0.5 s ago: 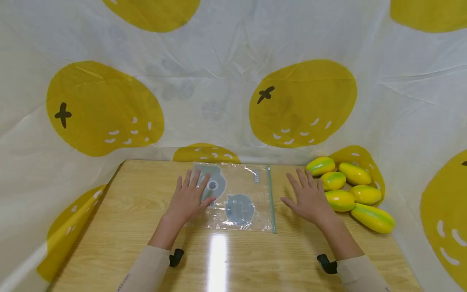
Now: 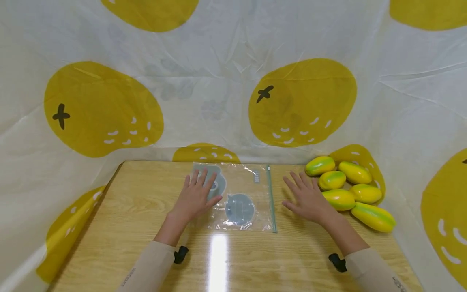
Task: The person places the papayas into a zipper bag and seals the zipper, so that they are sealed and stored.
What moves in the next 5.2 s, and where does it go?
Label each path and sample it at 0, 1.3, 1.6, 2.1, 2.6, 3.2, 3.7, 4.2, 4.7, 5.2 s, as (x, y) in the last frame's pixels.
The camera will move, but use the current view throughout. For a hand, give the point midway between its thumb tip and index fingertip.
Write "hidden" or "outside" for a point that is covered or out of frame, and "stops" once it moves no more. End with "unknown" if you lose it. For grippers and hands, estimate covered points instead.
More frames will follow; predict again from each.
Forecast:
left hand: (222, 185) (255, 198) (259, 201) (267, 204) (266, 208) (268, 201) (271, 201) (269, 201) (265, 199) (262, 198)
right hand: (289, 190) (280, 207) (279, 208) (278, 211) stops

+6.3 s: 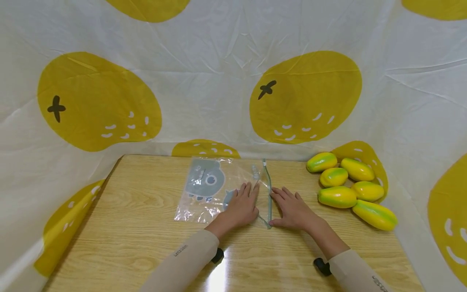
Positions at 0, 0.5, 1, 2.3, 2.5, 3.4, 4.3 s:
left hand: (261, 196) (264, 196) (264, 197) (263, 199) (263, 199) (266, 204) (262, 206)

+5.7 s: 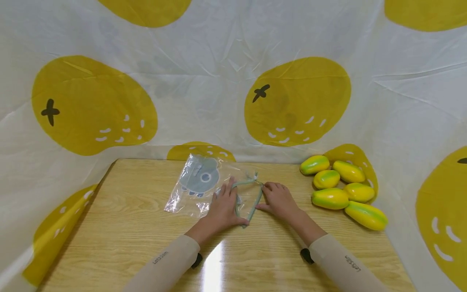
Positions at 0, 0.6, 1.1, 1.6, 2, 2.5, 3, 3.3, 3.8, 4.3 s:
yellow-green papaya: (331, 199) (331, 199) (331, 199) (331, 199) (331, 199) (331, 199) (330, 199) (329, 199) (323, 196) (303, 193)
right hand: (264, 199) (264, 199) (268, 196) (292, 191) (319, 192) (338, 200) (339, 200) (338, 200) (331, 197) (310, 193)

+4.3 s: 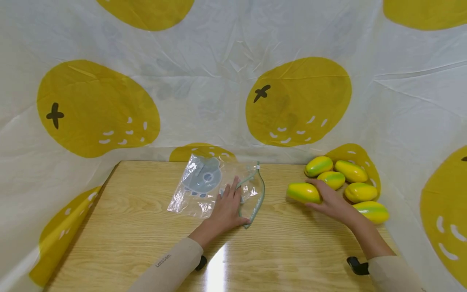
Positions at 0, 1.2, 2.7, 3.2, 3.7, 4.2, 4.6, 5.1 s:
yellow-green papaya: (305, 193) (264, 189) (248, 187) (243, 183) stops
right hand: (312, 193) (270, 189) (263, 189) (258, 189) (260, 190) (287, 192) (323, 192) (363, 201)

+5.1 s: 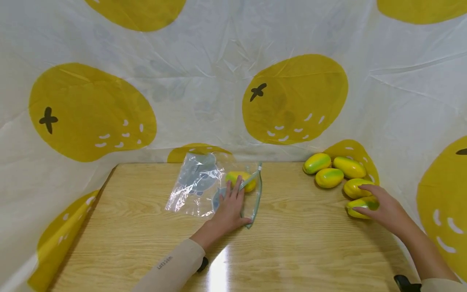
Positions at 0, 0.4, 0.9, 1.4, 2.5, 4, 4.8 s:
long yellow papaya with green stripe: (366, 208) (366, 208) (366, 209) (363, 211) (308, 190) (268, 185) (258, 186)
right hand: (362, 197) (371, 205) (376, 211) (376, 213) (318, 191) (278, 186) (271, 187)

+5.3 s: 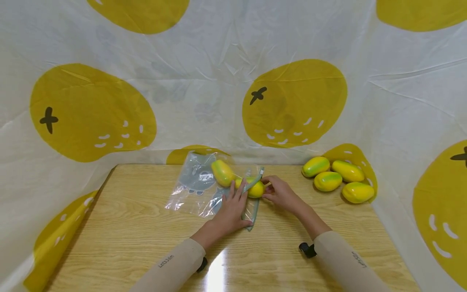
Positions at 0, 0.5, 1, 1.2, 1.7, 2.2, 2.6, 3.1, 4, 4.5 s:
yellow papaya: (358, 192) (358, 192) (358, 192) (358, 192) (358, 192) (358, 192) (358, 192) (356, 194) (353, 199) (336, 191)
right hand: (267, 189) (266, 186) (267, 184) (273, 184) (305, 179) (342, 180) (356, 188) (361, 195) (359, 200) (343, 193)

